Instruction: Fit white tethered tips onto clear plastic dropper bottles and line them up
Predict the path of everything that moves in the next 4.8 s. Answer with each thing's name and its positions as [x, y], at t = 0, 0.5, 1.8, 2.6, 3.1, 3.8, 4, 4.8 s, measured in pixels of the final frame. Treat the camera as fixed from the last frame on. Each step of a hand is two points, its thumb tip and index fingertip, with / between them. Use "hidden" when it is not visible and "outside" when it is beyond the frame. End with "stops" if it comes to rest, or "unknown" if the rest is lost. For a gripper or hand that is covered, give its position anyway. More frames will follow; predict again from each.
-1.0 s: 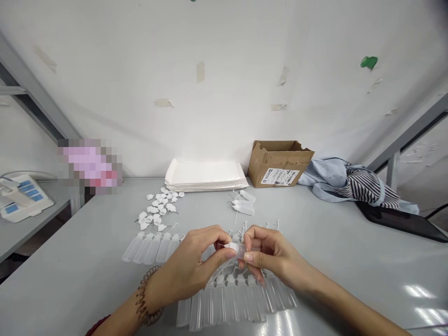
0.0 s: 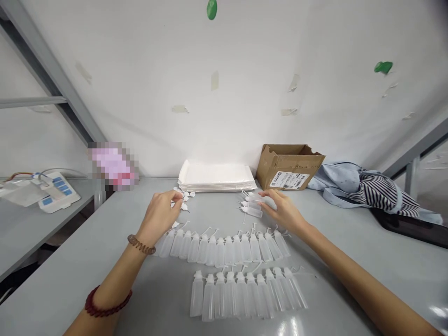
clear plastic dropper bottle: [295, 289] [295, 289] [299, 275] [240, 238] [240, 240] [236, 236] [238, 239] [244, 239]
white needle tip cap: hidden hidden [201, 201] [230, 221] [229, 223] [226, 226] [226, 229] [231, 233]
left hand: [181, 200]/[183, 200] [184, 209]/[193, 207] [204, 202]/[205, 197] [232, 222]/[235, 218] [230, 220]/[235, 222] [231, 223]/[230, 231] [231, 230]/[228, 234] [235, 232]/[231, 241]
right hand: [261, 202]/[260, 199] [273, 212]/[274, 218] [306, 297]/[284, 254] [244, 251]/[235, 223] [246, 249]/[238, 229] [254, 250]/[234, 246] [253, 254]/[234, 251] [245, 248]/[244, 250]

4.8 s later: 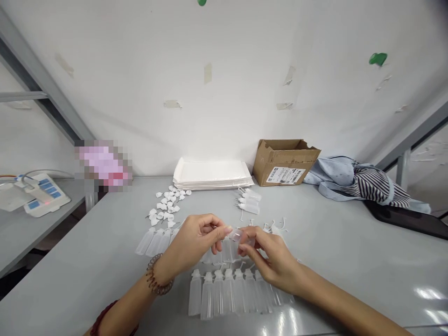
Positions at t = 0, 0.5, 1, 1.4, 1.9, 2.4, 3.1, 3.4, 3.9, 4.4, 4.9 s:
clear plastic dropper bottle: [242, 236] [245, 234] [246, 236] [245, 237] [248, 233] [246, 237] [248, 233] [254, 207] [253, 194] stops
white needle tip cap: [228, 231] [231, 229] [231, 231] [231, 232] [234, 229] [234, 233] [237, 233] [244, 204] [245, 191] stops
left hand: [233, 229]/[229, 238] [235, 239]/[236, 222] [235, 232]/[237, 233] [233, 225]/[224, 248] [233, 233]/[236, 232] [234, 230]/[230, 247] [233, 237]/[241, 234] [218, 217]/[221, 210] [200, 200]/[199, 203] [171, 213]/[170, 217] [174, 219]/[175, 221]
right hand: [243, 245]/[242, 247] [248, 232]/[249, 234] [247, 232]/[251, 234] [244, 242]/[247, 243] [248, 230]/[252, 234] [246, 243]/[248, 245] [251, 232]/[252, 231] [255, 212]/[257, 214] [257, 202]/[256, 199] [267, 212]/[271, 218] [267, 214]/[271, 220]

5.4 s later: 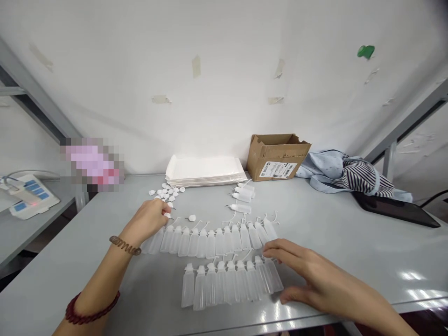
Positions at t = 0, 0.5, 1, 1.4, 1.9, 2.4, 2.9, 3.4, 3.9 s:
clear plastic dropper bottle: [273, 274] [279, 278] [229, 212] [213, 229] [212, 230] [210, 231] [212, 230] [214, 229] [218, 231]
white needle tip cap: [168, 215] [167, 213] [180, 195] [213, 210] [211, 208] [214, 211] [215, 214] [215, 213] [216, 218]
left hand: [163, 218]/[170, 215] [164, 217]/[169, 215] [184, 196]/[185, 192] [214, 207]/[219, 206] [216, 209]/[218, 213] [217, 210]/[220, 220] [219, 212]/[222, 220] [216, 213]/[224, 214] [218, 218]/[227, 223]
right hand: [281, 294]/[261, 259] [282, 295]/[261, 259] [234, 228]/[227, 202] [224, 242]/[217, 216] [227, 247]/[218, 221] [229, 245]/[218, 227] [229, 244]/[219, 225] [230, 241]/[220, 222] [227, 235]/[218, 236]

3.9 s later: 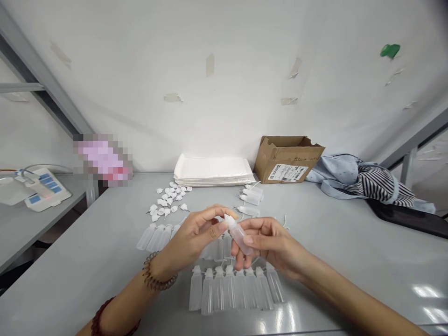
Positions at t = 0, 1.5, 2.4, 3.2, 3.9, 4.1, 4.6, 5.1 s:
clear plastic dropper bottle: [239, 237] [242, 233] [248, 240] [244, 220] [251, 201] [251, 203] stops
white needle tip cap: [228, 220] [230, 225] [233, 235] [233, 219] [242, 200] stops
left hand: [230, 221]/[239, 226] [229, 218]/[226, 233] [235, 237]/[243, 242] [226, 219]/[228, 221] [181, 206]/[184, 205] [181, 210]/[185, 208] [181, 211]/[184, 212] [189, 204]/[192, 203]
right hand: [240, 240]/[229, 240] [242, 241]/[233, 224] [241, 227]/[241, 249] [245, 219]/[249, 232] [256, 202]/[251, 200] [255, 203]/[251, 201] [260, 198]/[256, 202] [279, 290]/[270, 263]

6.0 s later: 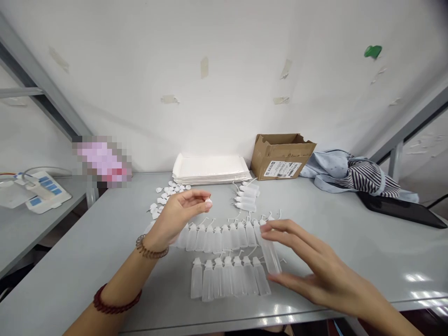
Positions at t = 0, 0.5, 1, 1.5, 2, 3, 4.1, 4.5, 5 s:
clear plastic dropper bottle: [270, 250] [231, 227] [230, 233] [231, 228] [232, 223] [233, 230] [237, 221] stops
white needle tip cap: [208, 201] [215, 206] [221, 214] [220, 211] [221, 212] [222, 220] [226, 217] [227, 215] [230, 219]
left hand: [211, 202]/[209, 197] [218, 203]/[218, 201] [223, 207]/[224, 210] [221, 206]/[222, 211] [222, 208]/[221, 211] [222, 225]/[228, 218] [226, 220]/[227, 226] [224, 210]/[217, 232] [230, 219]/[228, 232]
right hand: [272, 271]/[259, 237] [231, 240]/[225, 214] [234, 246]/[223, 223] [235, 237]/[225, 228] [240, 231]/[229, 224] [237, 228]/[235, 247] [240, 215]/[250, 237] [242, 225]/[234, 222] [245, 214]/[239, 226]

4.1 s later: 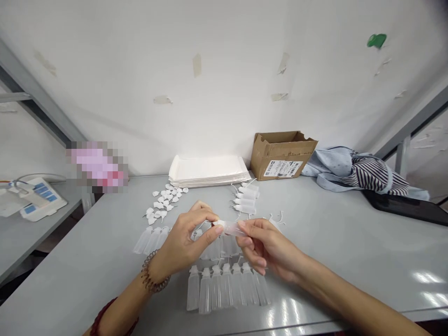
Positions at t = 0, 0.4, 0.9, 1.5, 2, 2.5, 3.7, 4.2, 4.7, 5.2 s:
clear plastic dropper bottle: [233, 228] [234, 226] [236, 228] [241, 209] [247, 198] stops
clear plastic dropper bottle: [261, 287] [261, 287] [261, 287] [261, 287] [261, 287] [261, 287] [263, 285] [242, 236] [229, 230] [228, 235]
white needle tip cap: [219, 225] [220, 223] [224, 226] [230, 209] [237, 196] stops
white needle tip cap: hidden hidden hidden hidden hidden hidden [172, 209] [191, 202] [217, 215] [219, 220]
left hand: [221, 226]/[223, 233] [220, 216]/[213, 239] [226, 225]/[224, 238] [218, 214]/[218, 204] [195, 197]/[187, 184] [165, 199]/[167, 202] [171, 212]/[171, 216] [196, 202]/[192, 205] [217, 213]/[219, 217] [221, 218]/[220, 223]
right hand: [236, 221]/[248, 244] [238, 231]/[230, 228] [241, 219]/[236, 232] [246, 212]/[241, 206] [246, 199]/[248, 197] [257, 201]/[256, 205] [264, 316]/[252, 266] [244, 259]/[234, 220] [235, 239]/[222, 218] [237, 245]/[221, 230]

